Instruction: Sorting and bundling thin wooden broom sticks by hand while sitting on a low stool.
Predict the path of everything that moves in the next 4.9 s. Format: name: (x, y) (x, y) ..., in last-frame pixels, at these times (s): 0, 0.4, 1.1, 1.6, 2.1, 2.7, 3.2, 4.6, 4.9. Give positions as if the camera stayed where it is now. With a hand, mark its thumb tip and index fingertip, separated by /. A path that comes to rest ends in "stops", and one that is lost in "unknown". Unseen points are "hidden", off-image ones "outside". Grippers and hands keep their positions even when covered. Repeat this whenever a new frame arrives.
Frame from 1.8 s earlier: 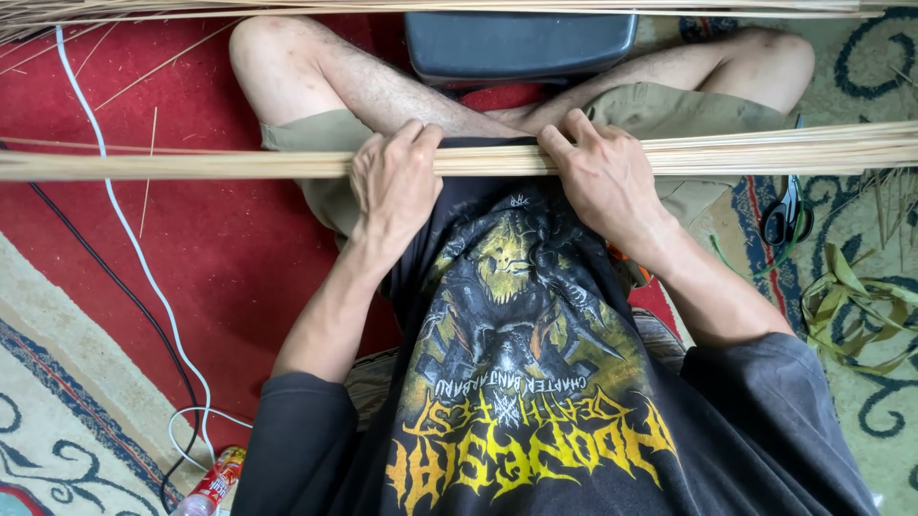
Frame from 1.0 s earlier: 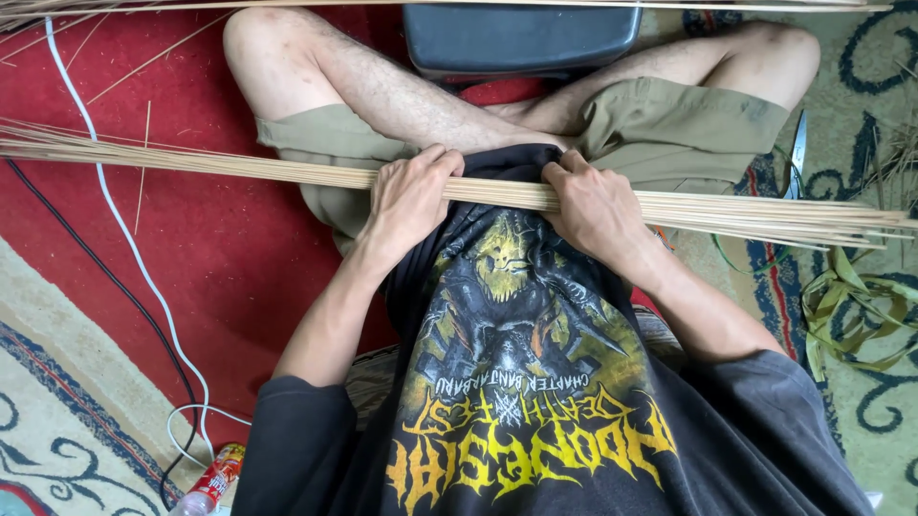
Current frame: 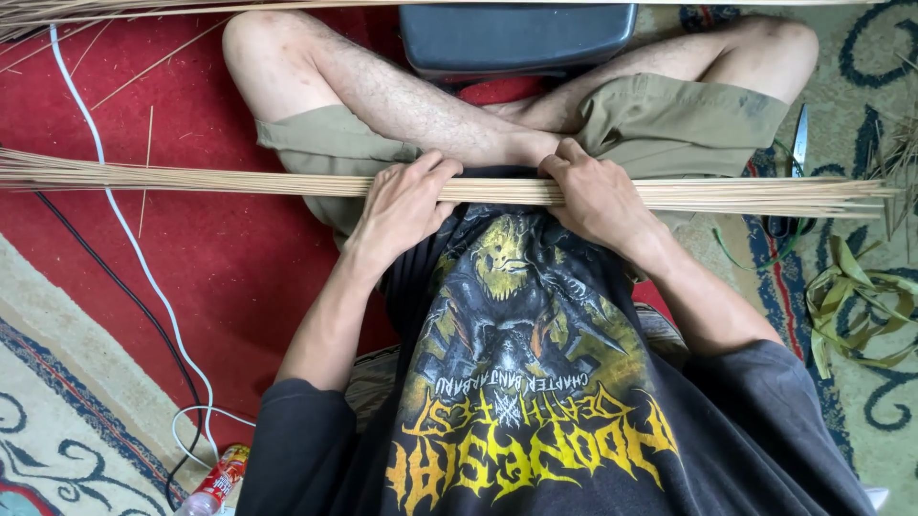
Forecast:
small bundle of thin wooden sticks: (456, 189) (453, 196) (423, 212) stops
single thin wooden stick: hidden hidden hidden hidden hidden outside outside (417, 77) (420, 87)
left hand: (447, 203)/(459, 173) (458, 211)/(454, 184) (457, 159)/(457, 138) (440, 61)/(431, 38) (414, 12)/outside outside outside (356, 90)/(353, 84) (360, 99)/(358, 94)
right hand: (556, 207)/(550, 175) (557, 219)/(545, 183) (546, 180)/(553, 141) (584, 63)/(597, 38) (603, 3)/outside outside outside (632, 75)/(644, 72) (633, 85)/(644, 83)

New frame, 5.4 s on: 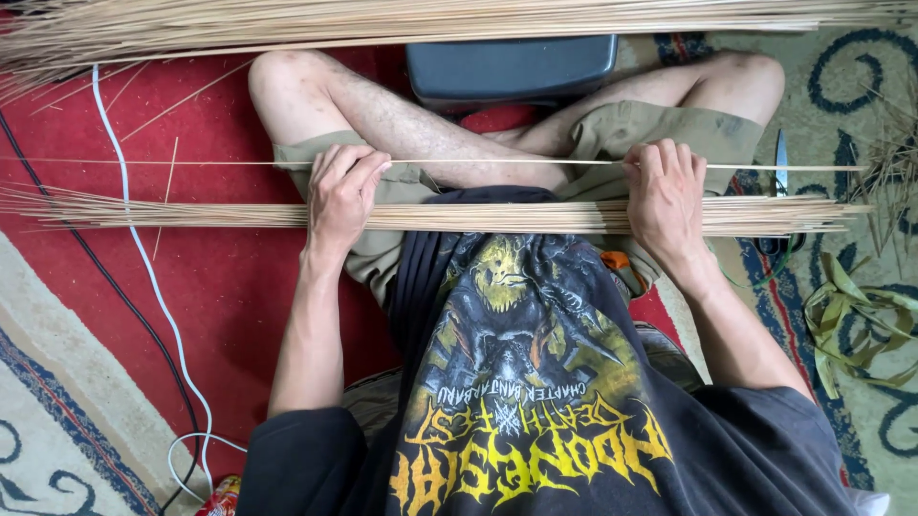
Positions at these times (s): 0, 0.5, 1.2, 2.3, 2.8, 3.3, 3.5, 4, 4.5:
small bundle of thin wooden sticks: (438, 216) (438, 216) (463, 202) (473, 211) (477, 210) (471, 210) (465, 209) (448, 210) (463, 237)
single thin wooden stick: (438, 161) (456, 194) hidden hidden hidden hidden hidden hidden hidden
left hand: (388, 163)/(388, 162) (402, 194)/(401, 190) (418, 195)/(410, 185) (540, 199)/(540, 202) (536, 189)/(541, 192) (522, 173)/(516, 182) (512, 168)/(508, 180) (495, 164)/(497, 169) (462, 146)/(465, 145)
right hand: (624, 167)/(634, 165) (628, 194)/(631, 192) (604, 203)/(612, 198) (553, 201)/(556, 199) (554, 200)/(557, 200) (544, 200)/(546, 198) (514, 202)/(519, 196) (488, 196)/(495, 196) (472, 168)/(479, 169)

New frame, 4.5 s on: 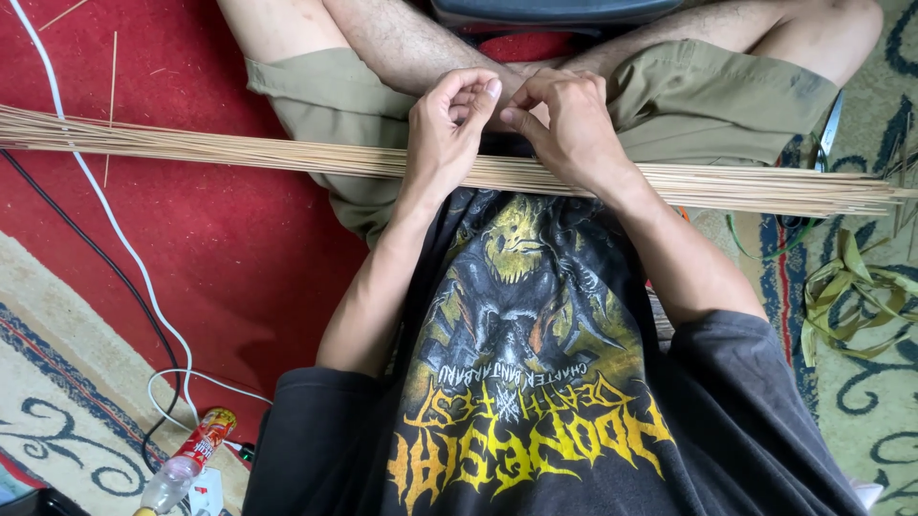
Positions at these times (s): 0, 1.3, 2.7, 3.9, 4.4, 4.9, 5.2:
left hand: (497, 87)/(498, 83) (433, 119)/(434, 117) (502, 96)/(506, 101) (913, 107)/outside (855, 106)/(872, 17) (721, 4)/outside outside
right hand: (502, 114)/(510, 114) (466, 113)/(473, 105) (488, 120)/(496, 78) outside outside (781, 13)/outside outside

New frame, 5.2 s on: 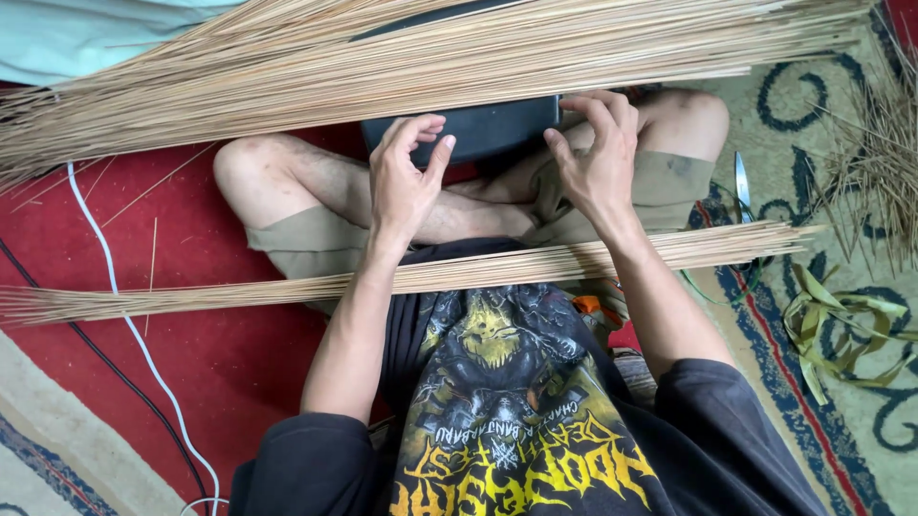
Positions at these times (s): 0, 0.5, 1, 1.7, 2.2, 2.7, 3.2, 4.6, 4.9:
single thin wooden stick: hidden hidden (384, 113) (388, 112) (377, 119) (369, 149) (373, 193) (396, 266) hidden
left hand: (448, 137)/(442, 123) (365, 125)/(355, 112) (363, 119)/(360, 112) (350, 120)/(356, 112) (351, 128)/(354, 118) (362, 156)/(361, 146) (368, 198)/(368, 193) (425, 264)/(423, 261) (428, 266)/(426, 266)
right hand: (550, 132)/(563, 105) (498, 112)/(502, 93) (498, 94)/(498, 94) (506, 94)/(500, 97) (502, 101)/(503, 104) (521, 124)/(522, 125) (516, 176)/(521, 176) (505, 260)/(514, 253) (505, 258)/(514, 254)

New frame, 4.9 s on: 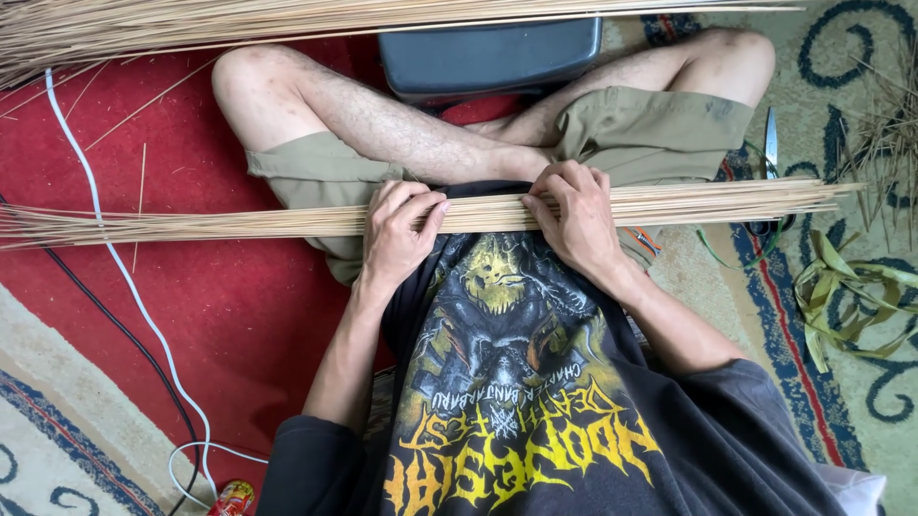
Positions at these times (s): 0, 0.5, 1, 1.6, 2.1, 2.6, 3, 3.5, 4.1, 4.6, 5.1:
small bundle of thin wooden sticks: (448, 215) (449, 215) (428, 214) (428, 214) (428, 214) (428, 214) (428, 214) (428, 214) (428, 214) (428, 214) (456, 214)
single thin wooden stick: hidden hidden hidden hidden hidden (392, 13) (391, 12) (381, 29) (376, 92) (391, 156) hidden
left hand: (444, 202)/(442, 202) (447, 202)/(441, 203) (429, 166)/(423, 165) (397, 66)/(403, 68) (360, 31)/(369, 26) (366, 24)/(371, 21) (366, 24)/(371, 22) (360, 37)/(363, 32) (363, 101)/(364, 94) (387, 163)/(382, 154) (474, 204)/(473, 194)
right hand: (526, 200)/(536, 195) (525, 201)/(535, 196) (540, 172)/(548, 166) (572, 65)/(576, 51) (573, 10)/(576, 9) outside/(572, 12) outside/(573, 12) (564, 25)/(570, 33) (567, 77)/(571, 82) (555, 139)/(563, 142) (532, 193)/(542, 193)

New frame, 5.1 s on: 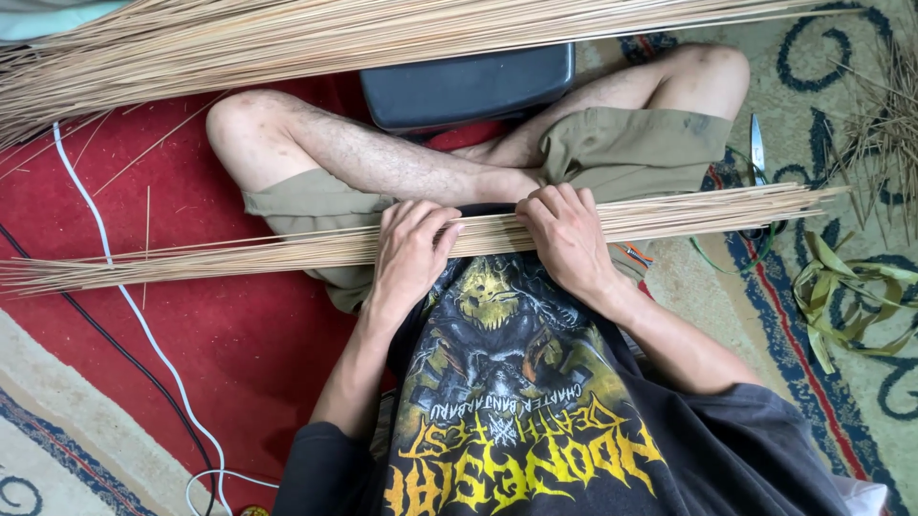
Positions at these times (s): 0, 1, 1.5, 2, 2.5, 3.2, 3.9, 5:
left hand: (460, 228)/(458, 219) (432, 227)/(436, 221) (465, 235)/(473, 230) (441, 226)/(445, 224) (462, 229)/(465, 224) (484, 223)/(490, 218) (488, 223)/(492, 221) (493, 215)/(496, 214)
right hand: (514, 216)/(524, 214) (501, 214)/(506, 211) (501, 235)/(506, 217) (537, 222)/(542, 208) (538, 216)/(544, 210) (523, 208)/(527, 209) (522, 198)/(518, 206) (516, 221)/(509, 200)

